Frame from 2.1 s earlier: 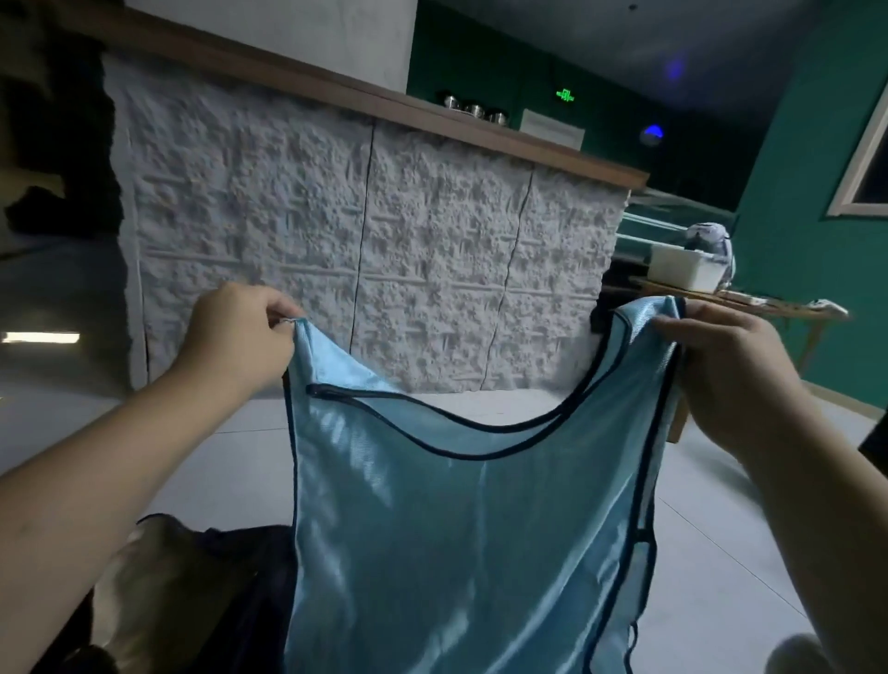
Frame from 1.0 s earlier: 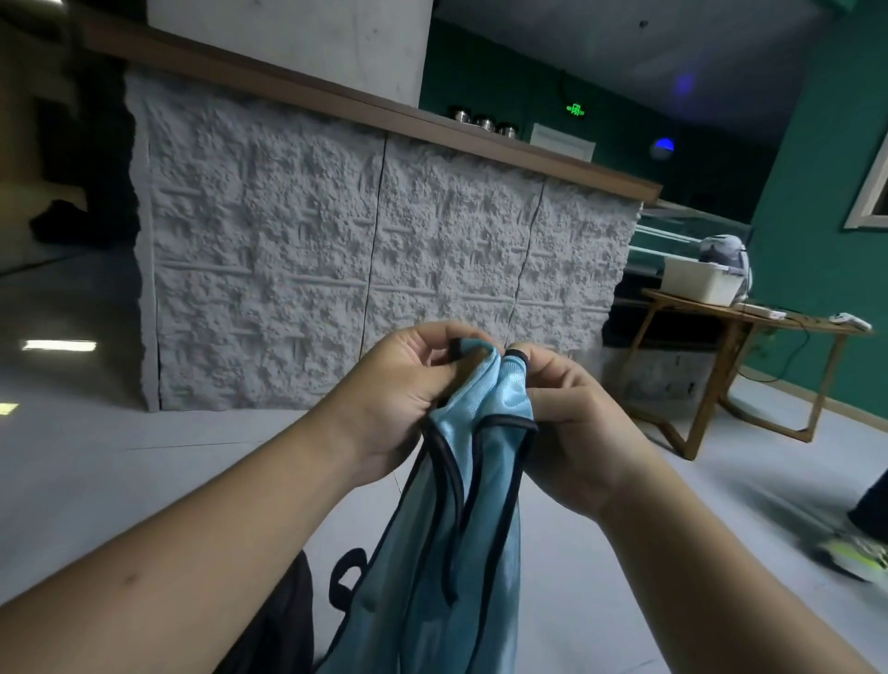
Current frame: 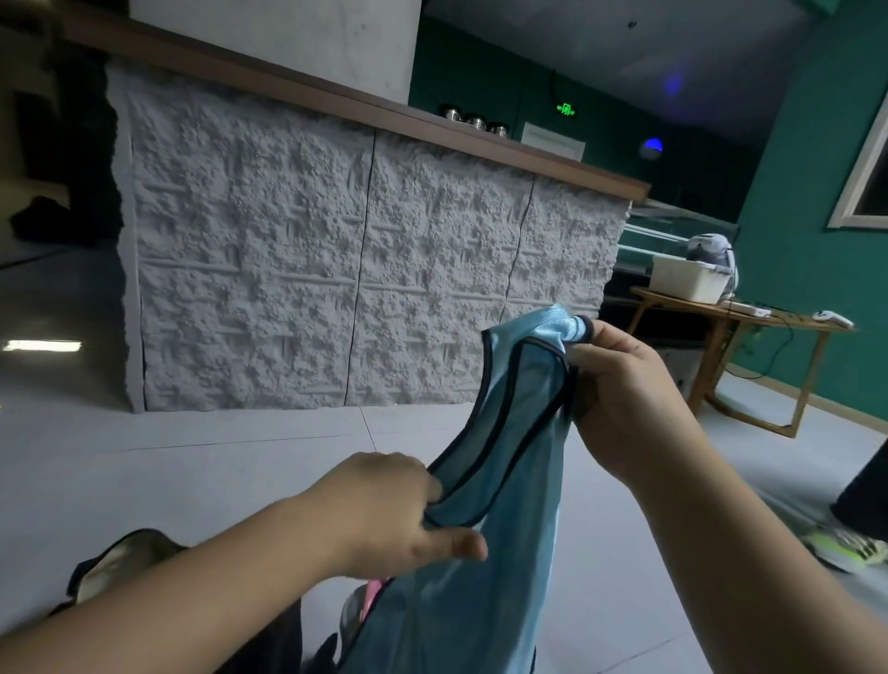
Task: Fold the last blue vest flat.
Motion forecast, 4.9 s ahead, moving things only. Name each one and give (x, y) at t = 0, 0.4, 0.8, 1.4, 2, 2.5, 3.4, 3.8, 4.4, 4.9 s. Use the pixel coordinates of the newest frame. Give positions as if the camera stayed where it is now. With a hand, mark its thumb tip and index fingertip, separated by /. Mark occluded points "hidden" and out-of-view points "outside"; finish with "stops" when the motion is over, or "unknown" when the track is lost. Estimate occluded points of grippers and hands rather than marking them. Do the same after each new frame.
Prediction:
light blue vest with black trim: (479, 535) (459, 502) (449, 503) (442, 514) (401, 525) (435, 530) (436, 555) (417, 585) (417, 609) (382, 654)
left hand: (494, 556)/(412, 526) (421, 435)/(419, 426) (425, 435)/(440, 450) (411, 370)/(459, 408) (362, 330)/(412, 356) (396, 438)/(419, 409) (385, 438)/(421, 435) (383, 454)/(414, 432) (393, 513)/(389, 495) (367, 544)/(328, 528)
right hand: (552, 357)/(550, 338) (581, 345)/(589, 307) (553, 373)/(592, 273) (556, 374)/(571, 354) (475, 433)/(433, 455) (486, 428)/(463, 431) (499, 472)/(499, 470) (496, 455)/(498, 454) (456, 567)/(474, 542) (459, 567)/(469, 574)

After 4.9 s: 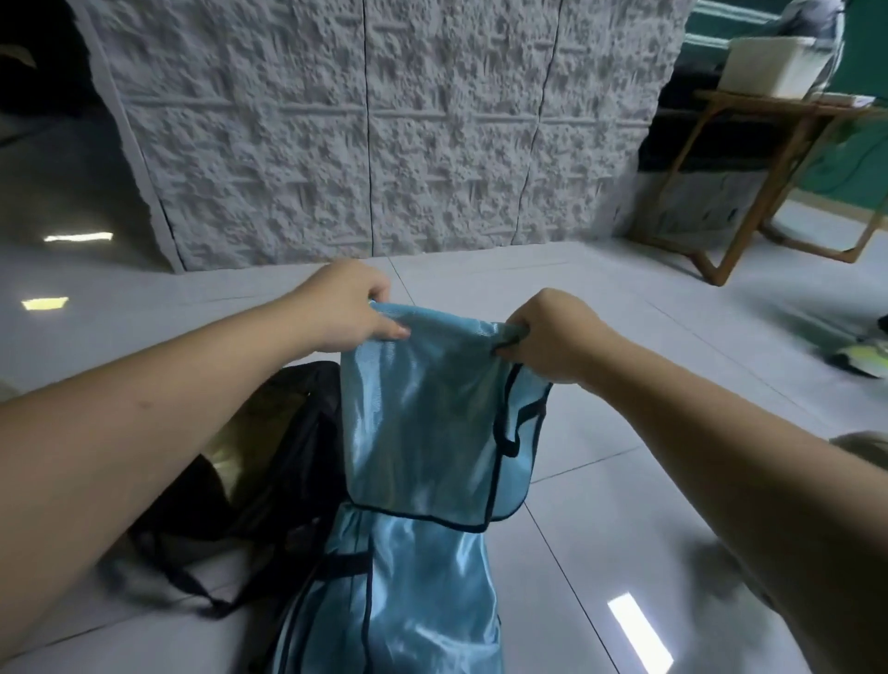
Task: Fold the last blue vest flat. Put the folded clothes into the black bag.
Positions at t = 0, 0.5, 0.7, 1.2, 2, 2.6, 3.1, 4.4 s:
light blue vest with black trim: (433, 417) (415, 521) (410, 565) (413, 563) (396, 583) (395, 610) (389, 614) (373, 566)
stack of folded blue vests: (402, 605) (402, 605) (402, 605) (402, 605) (402, 605) outside outside outside
left hand: (409, 334)/(371, 323) (354, 506)/(350, 495) (318, 646)/(326, 632) outside/(392, 630) (386, 667)/(390, 590) (372, 636)/(282, 557) (366, 640)/(341, 658) (312, 612)/(344, 595)
right hand: (498, 350)/(508, 356) (499, 523)/(486, 527) (477, 651)/(472, 651) (405, 644)/(413, 614) (383, 665)/(407, 603) (417, 615)/(481, 603) (408, 643)/(426, 661) (413, 626)/(386, 603)

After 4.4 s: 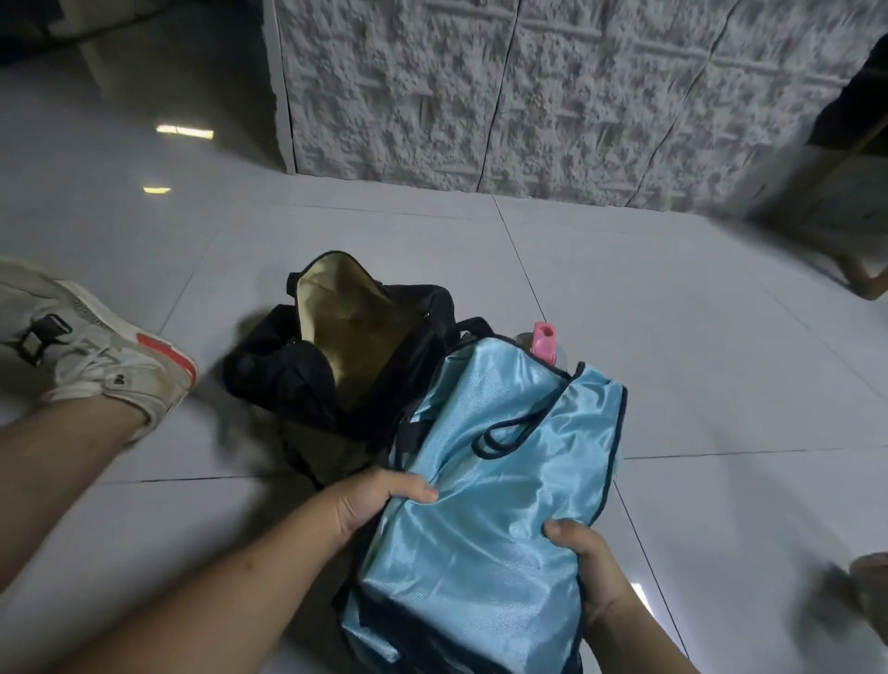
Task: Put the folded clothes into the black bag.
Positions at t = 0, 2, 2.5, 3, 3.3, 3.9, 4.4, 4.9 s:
light blue vest with black trim: (493, 493) (378, 422) (412, 488) (466, 586) (443, 576) (449, 568) (453, 571) hidden
stack of folded blue vests: (479, 528) (259, 263) (223, 463) hidden hidden (410, 585) (404, 543) (340, 540)
black bag with beige lining: (347, 354) hidden hidden (310, 490) (299, 483) (316, 472) (331, 480) (322, 509)
right hand: (542, 562)/(498, 531) (409, 452)/(416, 438) (447, 492)/(445, 493) (469, 585)/(480, 578) (405, 514)/(443, 525) (459, 531)/(473, 518) (458, 538)/(469, 513) (437, 540)/(429, 513)

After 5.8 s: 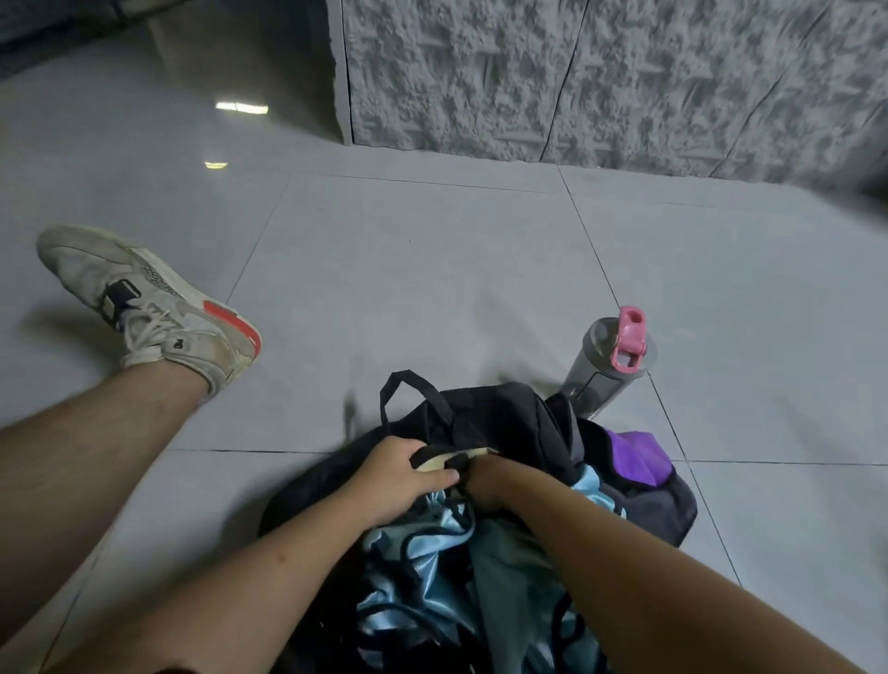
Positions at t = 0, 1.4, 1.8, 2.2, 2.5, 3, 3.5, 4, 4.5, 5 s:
stack of folded blue vests: (465, 577) (464, 511) (439, 525) (437, 501) (413, 452) (439, 441) (417, 424) (448, 404) (439, 356) (458, 433)
black bag with beige lining: (416, 479) (406, 452) (403, 454) (395, 442) (441, 480) (462, 463) (463, 463) (465, 453) (456, 462) (454, 463)
left hand: (456, 479)/(440, 483) (347, 490)/(355, 483) (358, 447)/(362, 447) (309, 511)/(319, 450) (342, 514)/(340, 519) (344, 408)/(345, 411) (366, 389)/(353, 402) (383, 397)/(367, 410) (438, 360)/(422, 342) (422, 469)/(452, 400)
right hand: (453, 495)/(455, 480) (528, 438)/(511, 441) (460, 464)/(462, 489) (516, 440)/(502, 438) (474, 444)/(493, 454) (492, 480)/(494, 479) (466, 465)/(515, 445) (407, 479)/(382, 418) (453, 417)/(451, 414) (524, 418)/(526, 416)

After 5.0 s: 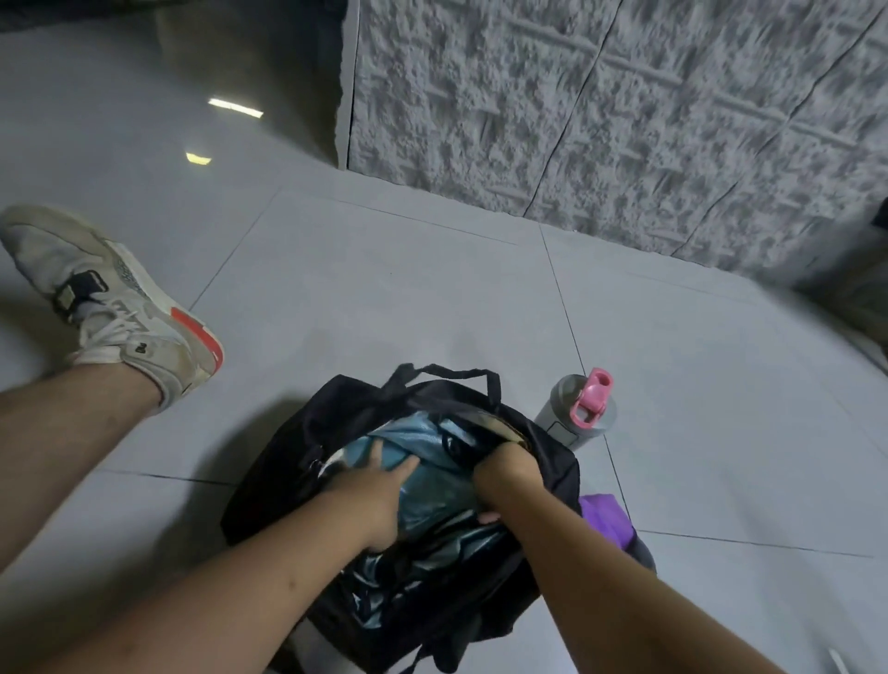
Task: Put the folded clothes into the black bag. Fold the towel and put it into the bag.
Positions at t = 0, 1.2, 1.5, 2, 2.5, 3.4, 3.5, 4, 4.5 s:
stack of folded blue vests: (423, 493) (391, 473) (413, 472) (423, 501) stops
black bag with beige lining: (409, 514) (419, 518) (435, 517) (423, 509) (419, 499) stops
gray and purple towel: (613, 528) (613, 528) (613, 528) (613, 528) (594, 594) (620, 381) (575, 385) (537, 338) (527, 336)
left hand: (375, 519)/(416, 447) (458, 446)/(445, 434) (491, 506)/(495, 465) (501, 496)/(506, 492) (490, 465)/(498, 477) (453, 286)/(472, 276) (438, 293)/(441, 290) (434, 207)/(456, 240) (441, 214)/(456, 255)
right hand: (486, 475)/(487, 472) (475, 525)/(518, 529) (476, 535)/(525, 544) (594, 459)/(586, 470) (600, 524)/(596, 530) (710, 194)/(695, 216) (669, 285)/(660, 279) (721, 226)/(625, 271) (627, 303)/(604, 313)

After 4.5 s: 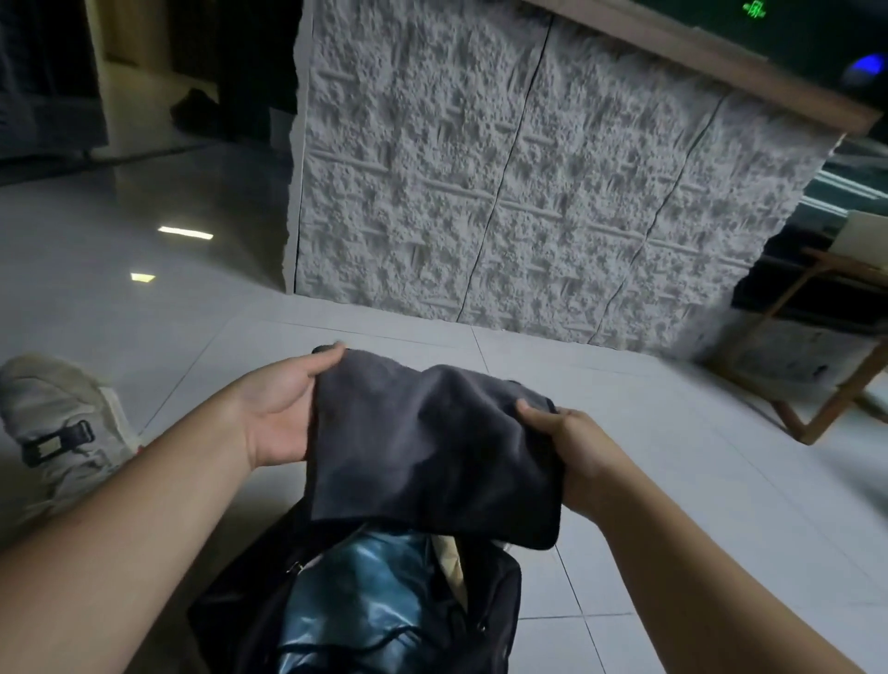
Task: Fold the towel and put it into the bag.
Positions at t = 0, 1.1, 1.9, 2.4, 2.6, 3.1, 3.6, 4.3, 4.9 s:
gray and purple towel: (433, 447) (436, 458) (423, 462) (401, 461) (415, 468) (402, 477) (381, 508) (386, 570) (388, 581)
left hand: (362, 358)/(378, 385) (334, 423)/(339, 432) (365, 375)/(370, 401) (408, 382)/(433, 414) (445, 427)/(442, 410) (392, 420)/(409, 407) (381, 410)/(406, 414) (356, 551)/(364, 517) (373, 587)/(387, 544)
right hand: (512, 409)/(500, 418) (546, 393)/(541, 400) (496, 423)/(490, 403) (415, 444)/(399, 453) (442, 449)/(404, 459) (442, 450)/(463, 398) (445, 475)/(450, 482) (422, 555)/(437, 553) (421, 604)/(431, 537)

